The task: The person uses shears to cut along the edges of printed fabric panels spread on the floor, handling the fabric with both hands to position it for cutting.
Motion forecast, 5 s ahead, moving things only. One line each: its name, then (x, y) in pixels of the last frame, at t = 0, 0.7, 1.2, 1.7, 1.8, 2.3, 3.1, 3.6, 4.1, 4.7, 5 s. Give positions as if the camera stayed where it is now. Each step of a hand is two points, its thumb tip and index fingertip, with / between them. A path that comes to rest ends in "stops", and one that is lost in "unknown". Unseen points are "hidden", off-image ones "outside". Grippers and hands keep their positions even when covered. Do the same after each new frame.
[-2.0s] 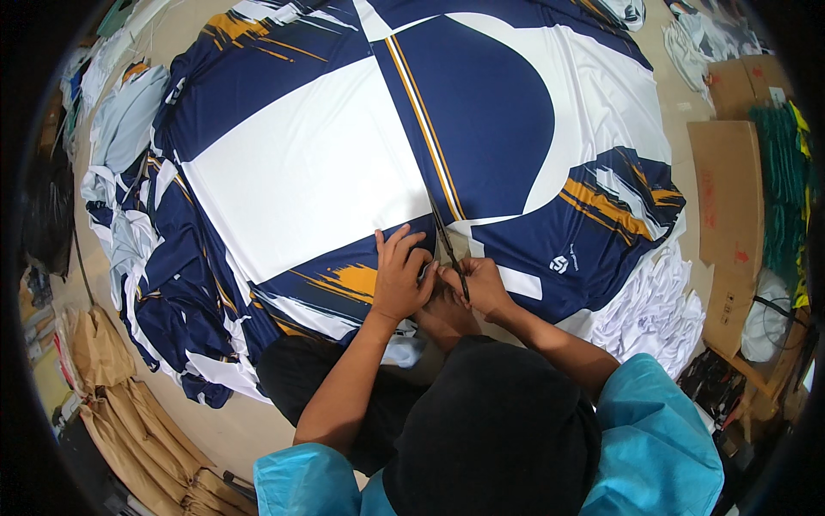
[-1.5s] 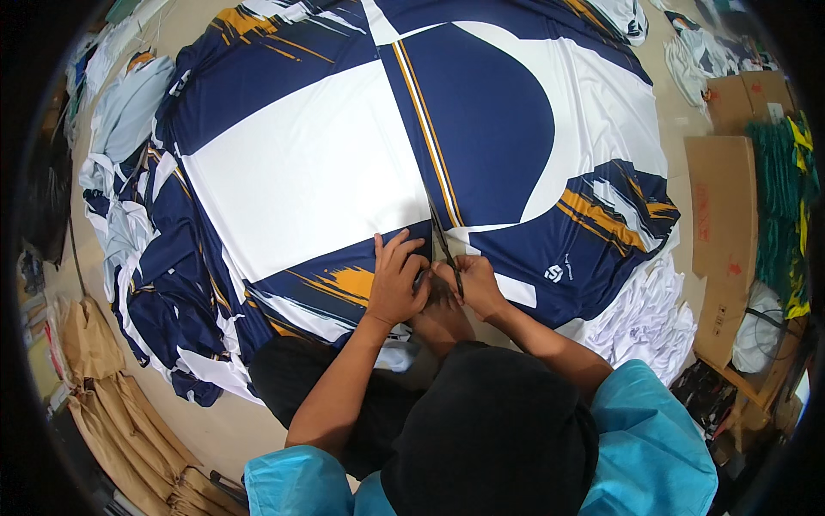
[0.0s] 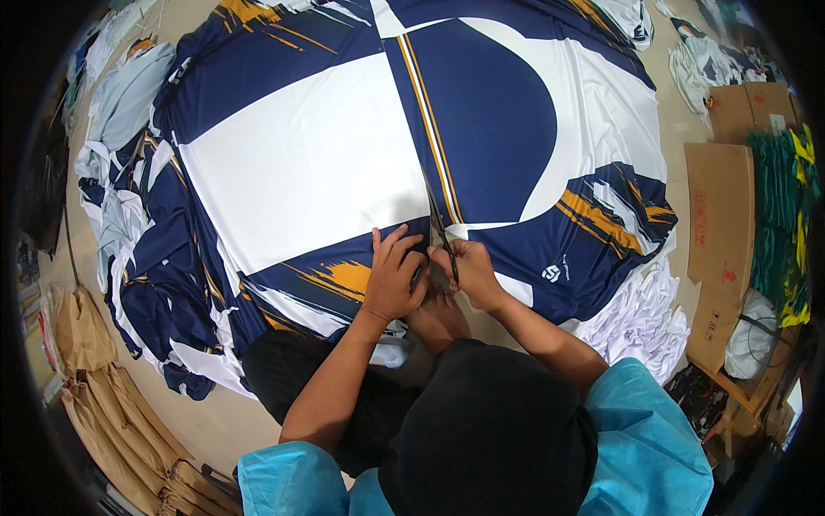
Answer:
black metal shears: (441, 232) (441, 231) (437, 220) (436, 214) (435, 211) (435, 209) (430, 196) (428, 187) (427, 180) (424, 174) (424, 169)
right hand: (430, 248)/(440, 265) (430, 248)/(439, 265) (426, 235)/(441, 256) (426, 231)/(435, 250) (424, 227)/(433, 245) (423, 226)/(434, 243) (418, 213)/(432, 231) (415, 204)/(430, 222) (413, 196)/(432, 218) (411, 194)/(429, 210) (408, 187)/(430, 207)

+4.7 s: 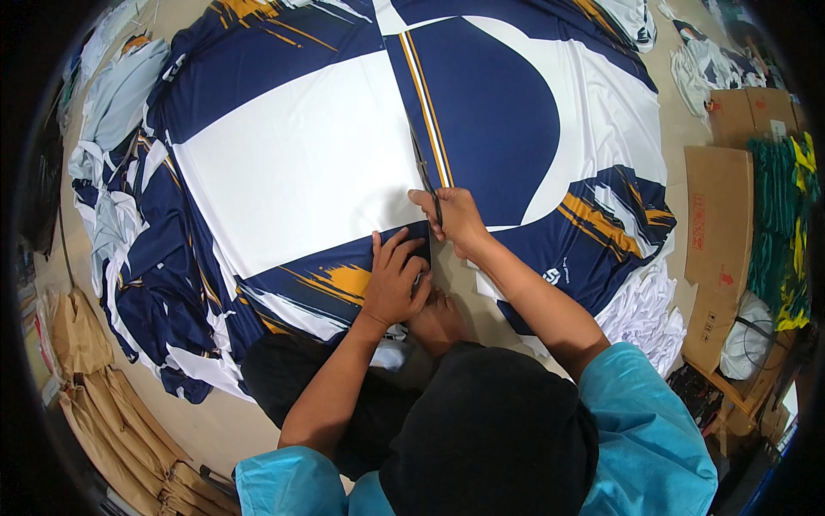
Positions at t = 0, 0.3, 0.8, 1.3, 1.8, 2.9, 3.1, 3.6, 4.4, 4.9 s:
black metal shears: (425, 175) (425, 170) (423, 164) (421, 161) (419, 154) (416, 145) (416, 146) (413, 136) (413, 127) (412, 125)
right hand: (411, 196)/(430, 212) (408, 189)/(431, 210) (408, 183)/(428, 201) (406, 178)/(428, 199) (406, 173)/(427, 193) (404, 164)/(425, 185) (404, 166)/(425, 185) (400, 153)/(421, 174) (399, 148)/(416, 162) (399, 145)/(415, 160)

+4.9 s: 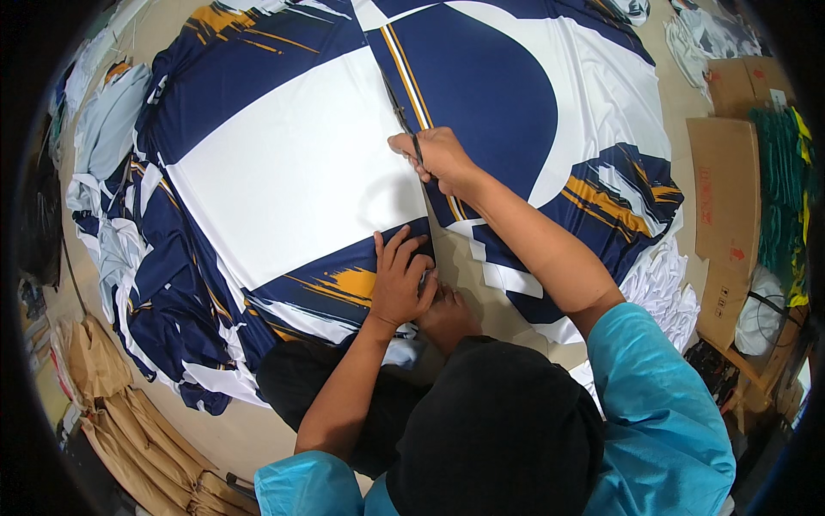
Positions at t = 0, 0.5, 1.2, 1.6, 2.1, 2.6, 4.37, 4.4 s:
black metal shears: (404, 120) (400, 112) (397, 103) (398, 102) (393, 96) (389, 86) stops
right hand: (392, 142)/(410, 156) (388, 134)/(406, 145) (383, 123)/(402, 135) (384, 122)/(404, 134) (382, 115)/(400, 125) (376, 102)/(395, 114) (373, 96)/(393, 107) (373, 97)/(393, 107)

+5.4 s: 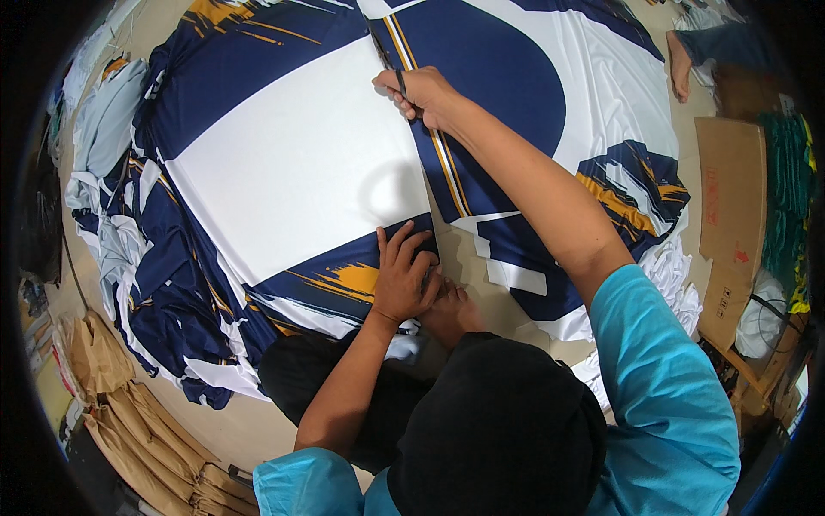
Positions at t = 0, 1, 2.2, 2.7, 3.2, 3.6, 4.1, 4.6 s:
black metal shears: (388, 64) (385, 59) (542, 117) (587, 207) (606, 198) (587, 72) (591, 79) (584, 127)
navy, white and orange printed fabric sheet: (407, 138) (407, 138) (406, 139) (403, 133) (415, 147) (421, 147) (420, 151) (411, 157)
left hand: (436, 269)/(432, 261) (437, 270)/(432, 262) (322, 214)/(291, 187) (328, 292)/(274, 260) (267, 221)/(257, 204) (214, 190)/(187, 184) (272, 205)/(235, 183) (388, 285)/(387, 245)
right hand: (375, 85)/(392, 93) (372, 79)/(390, 87) (533, 140)/(566, 121) (572, 219)/(602, 201) (587, 206)/(608, 201) (570, 87)/(596, 87) (573, 95)/(601, 95) (566, 147)/(597, 137)

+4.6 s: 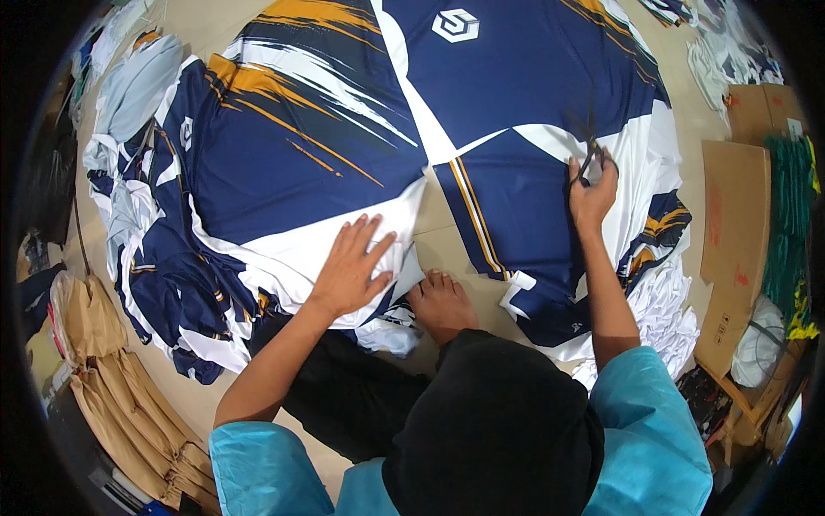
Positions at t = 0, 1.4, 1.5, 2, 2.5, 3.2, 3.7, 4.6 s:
black metal shears: (592, 139) (587, 37) (572, 50) (546, 132) (485, 254) (457, 233) (452, 225) (453, 225)
navy, white and orange printed fabric sheet: (423, 155) (437, 163) (431, 166) stops
left hand: (388, 274)/(391, 236) (272, 120)/(245, 101) (321, 140)/(298, 108) (379, 197)/(360, 157) (436, 227)/(422, 209) (432, 224)/(427, 218) stops
right hand: (573, 158)/(604, 150) (562, 43)/(593, 45) (551, 65)/(581, 66) (531, 152)/(563, 141) (476, 274)/(495, 290) (447, 252)/(456, 269) (444, 243)/(456, 262) (444, 243)/(452, 260)

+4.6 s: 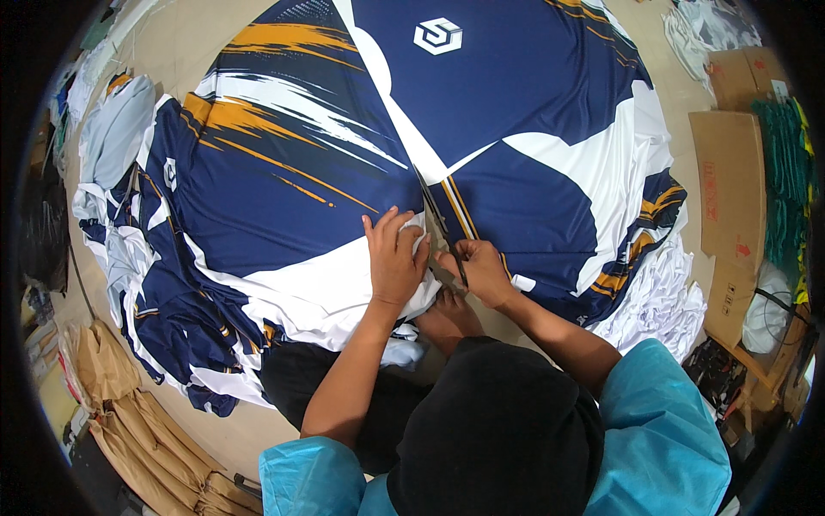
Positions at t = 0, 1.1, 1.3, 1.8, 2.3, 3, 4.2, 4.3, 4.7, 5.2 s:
black metal shears: (446, 235) (445, 231) (443, 226) (441, 222) (440, 219) (437, 213) (431, 202) (430, 199) (427, 191) (422, 181)
right hand: (439, 255)/(449, 269) (439, 254)/(450, 268) (436, 251)/(449, 264) (432, 243)/(448, 258) (434, 243)/(448, 259) (429, 235)/(441, 251) (421, 219)/(436, 238) (418, 215)/(435, 234) (415, 207)/(433, 229) (412, 200)/(430, 220)

